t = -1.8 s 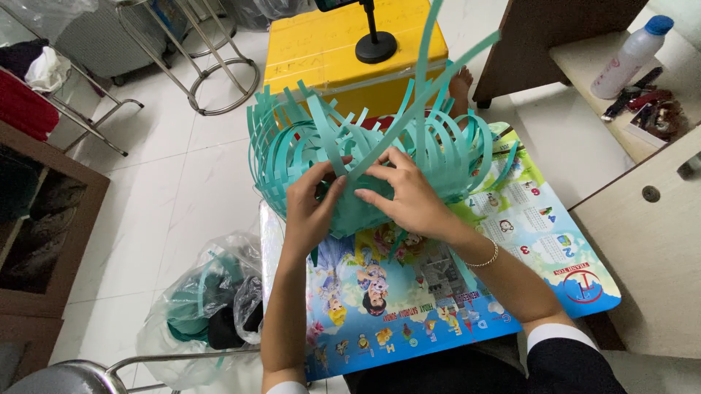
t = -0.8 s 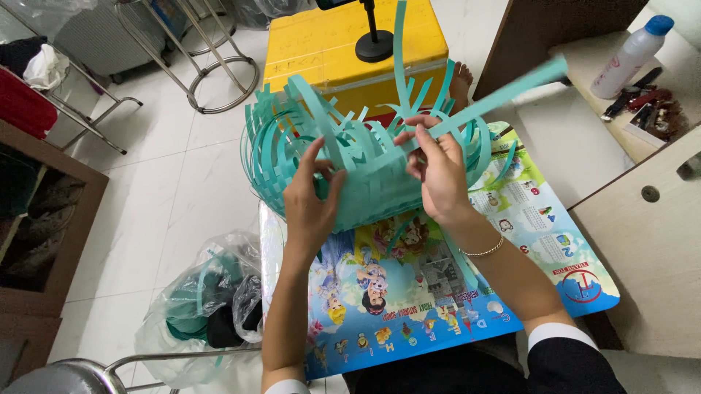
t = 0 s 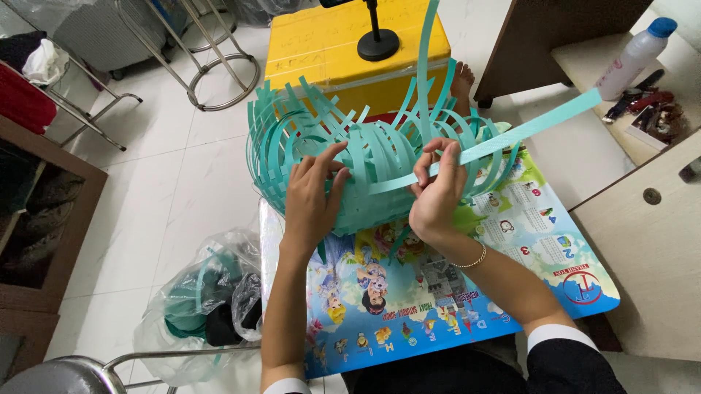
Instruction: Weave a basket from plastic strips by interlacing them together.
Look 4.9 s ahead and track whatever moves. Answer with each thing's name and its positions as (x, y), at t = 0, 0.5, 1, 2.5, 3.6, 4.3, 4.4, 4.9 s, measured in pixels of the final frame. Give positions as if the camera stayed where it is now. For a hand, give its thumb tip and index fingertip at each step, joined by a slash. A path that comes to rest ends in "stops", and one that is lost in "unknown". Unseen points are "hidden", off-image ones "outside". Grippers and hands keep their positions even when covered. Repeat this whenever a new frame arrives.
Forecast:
long teal plastic strip: (482, 148) (484, 143) (437, 146) (437, 79) (466, 154) (477, 174) (476, 174) (476, 187)
left hand: (344, 168)/(343, 141) (365, 188)/(370, 167) (363, 186)/(374, 161) (341, 172)/(345, 158) (373, 186)/(384, 175) (375, 204)/(376, 184) stops
right hand: (458, 146)/(428, 151) (450, 144)/(424, 150) (407, 175)/(392, 132) (375, 173)/(384, 158) (374, 174)/(366, 156) (486, 95)/(477, 88) (479, 108)/(471, 98) (432, 180)/(414, 194)

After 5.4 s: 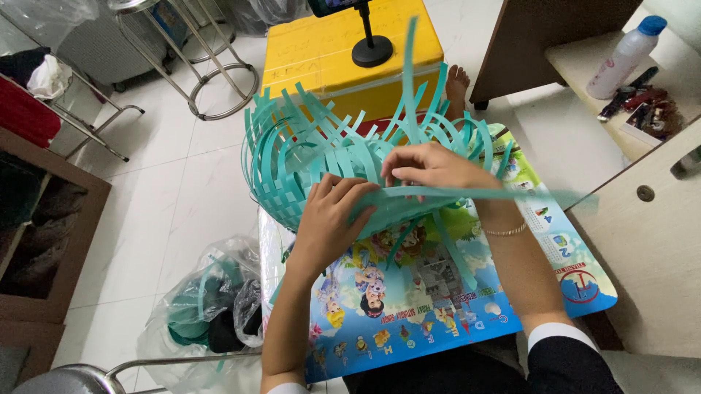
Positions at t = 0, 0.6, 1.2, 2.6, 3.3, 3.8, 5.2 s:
long teal plastic strip: (476, 194) (468, 205) (470, 226) (463, 231) (464, 242) (461, 240) (473, 222)
left hand: (375, 206)/(379, 188) (368, 194)/(370, 175) (369, 195)/(362, 157) (359, 209)/(341, 163) (349, 209)/(342, 167) (353, 219)/(344, 171) (363, 222)/(355, 175)
right hand: (393, 174)/(383, 182) (387, 177)/(370, 139) (387, 173)/(369, 161) (366, 209)/(345, 160) (366, 211)/(353, 157) (368, 203)/(357, 144) (368, 186)/(364, 136)

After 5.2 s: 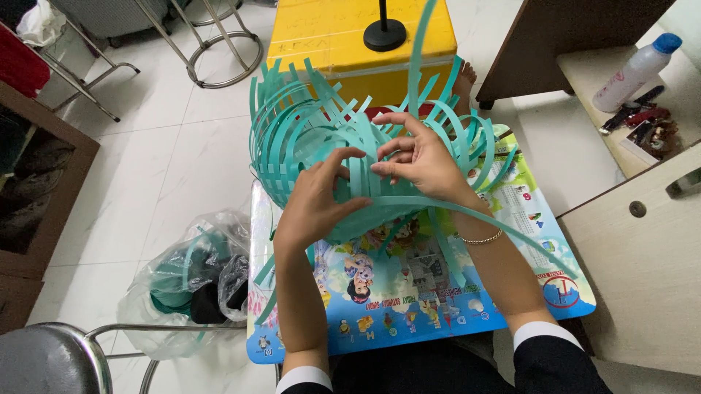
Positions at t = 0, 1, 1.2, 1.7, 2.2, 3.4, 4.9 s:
long teal plastic strip: (476, 216) (433, 196) (422, 206) (418, 152) (461, 185) (450, 172) (448, 175)
left hand: (365, 205)/(363, 156) (354, 189)/(350, 139) (355, 186)/(348, 138) (348, 184)/(345, 137) (355, 205)/(361, 158) (339, 187)/(337, 137) (343, 187)/(335, 132)
right hand: (374, 169)/(375, 117) (434, 188)/(416, 187) (442, 196)/(420, 200) (415, 177)/(417, 136) (371, 159)/(377, 112) (363, 194)/(350, 140) (364, 189)/(352, 147)

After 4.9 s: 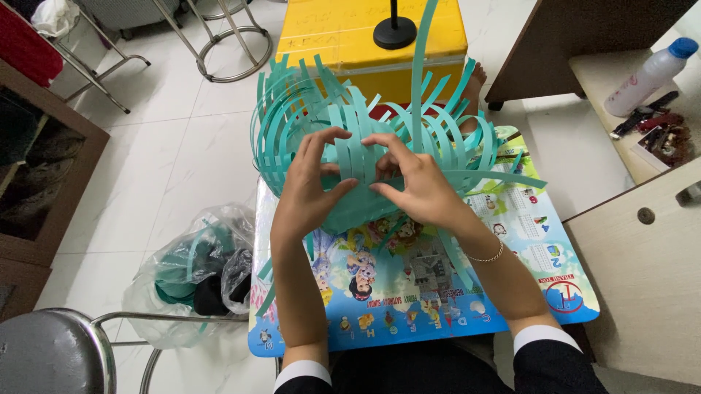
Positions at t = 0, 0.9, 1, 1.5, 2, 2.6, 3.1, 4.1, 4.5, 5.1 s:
long teal plastic strip: (462, 175) (467, 178) (467, 177) (470, 164) (466, 84) (402, 88) (403, 92) (397, 117) (405, 235) (461, 217)
left hand: (355, 184)/(350, 128) (346, 171)/(341, 147) (353, 182)/(353, 167) (358, 180)/(359, 181) (342, 162)/(343, 169) (339, 162)/(342, 168) (344, 173)/(347, 174) (346, 171)/(356, 171) (365, 179)/(366, 175) (367, 181)/(361, 148)
right hand: (377, 186)/(366, 144) (377, 184)/(367, 141) (380, 183)/(367, 139) (375, 183)/(364, 142) (380, 175)/(370, 171) (376, 167)/(373, 153) (383, 166)/(366, 143) (384, 164)/(357, 143) (371, 156)/(367, 127) (371, 159)/(378, 105)

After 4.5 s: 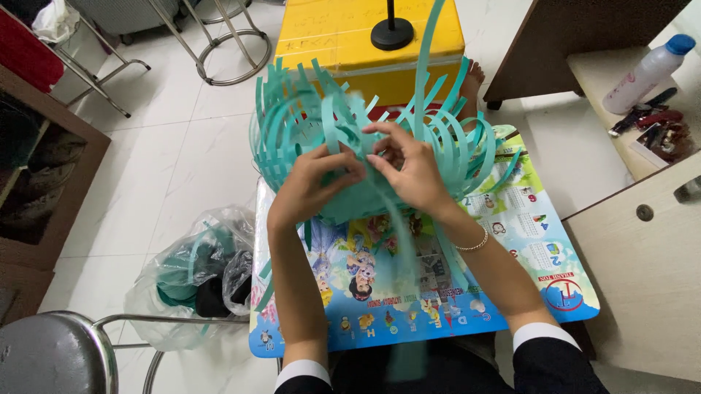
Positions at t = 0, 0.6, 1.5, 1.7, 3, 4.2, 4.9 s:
long teal plastic strip: (403, 235) (459, 217) (464, 196) (467, 182) (441, 140) (446, 155) (445, 153)
left hand: (362, 180)/(363, 177) (364, 182)/(358, 150) (369, 184)/(341, 117) (363, 179)/(338, 112) (359, 170)/(347, 115) (348, 189)/(343, 160) (346, 191)/(341, 160)
right hand: (369, 158)/(363, 129) (369, 160)/(374, 106) (400, 156)/(390, 135) (413, 125)/(400, 109) (378, 198)/(374, 175) (382, 210)/(377, 197) (382, 248)/(375, 208)

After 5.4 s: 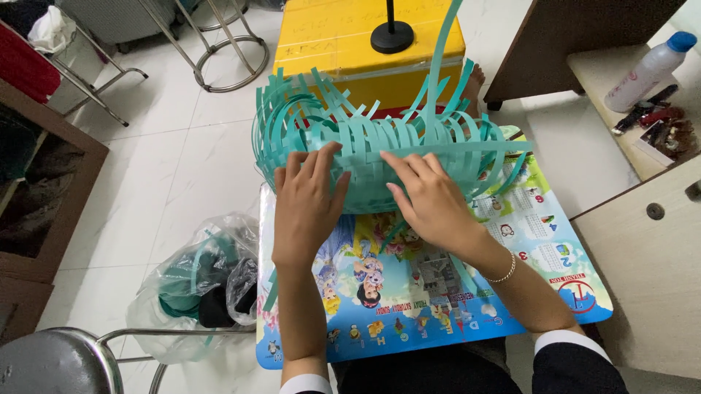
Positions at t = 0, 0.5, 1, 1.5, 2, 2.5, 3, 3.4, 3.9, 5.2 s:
long teal plastic strip: (449, 148) (448, 104) (432, 101) (445, 128) (432, 119) (431, 104) (431, 110) (432, 100) (417, 94) (413, 97)
left hand: (345, 174)/(339, 148) (370, 177)/(343, 140) (375, 189)/(360, 136) (375, 203)/(366, 140) (361, 196)/(354, 136) (354, 192)/(349, 135) (346, 182)/(346, 141) (336, 173)/(336, 135) (325, 168)/(330, 136) (325, 169)/(330, 133)
right hand: (392, 184)/(383, 158) (396, 174)/(379, 151) (393, 173)/(378, 160) (380, 182)/(375, 175) (374, 180)/(376, 169) (377, 178)/(370, 158) (384, 174)/(375, 155) (407, 173)/(383, 162) (499, 113)/(474, 105) (475, 156)/(467, 145)

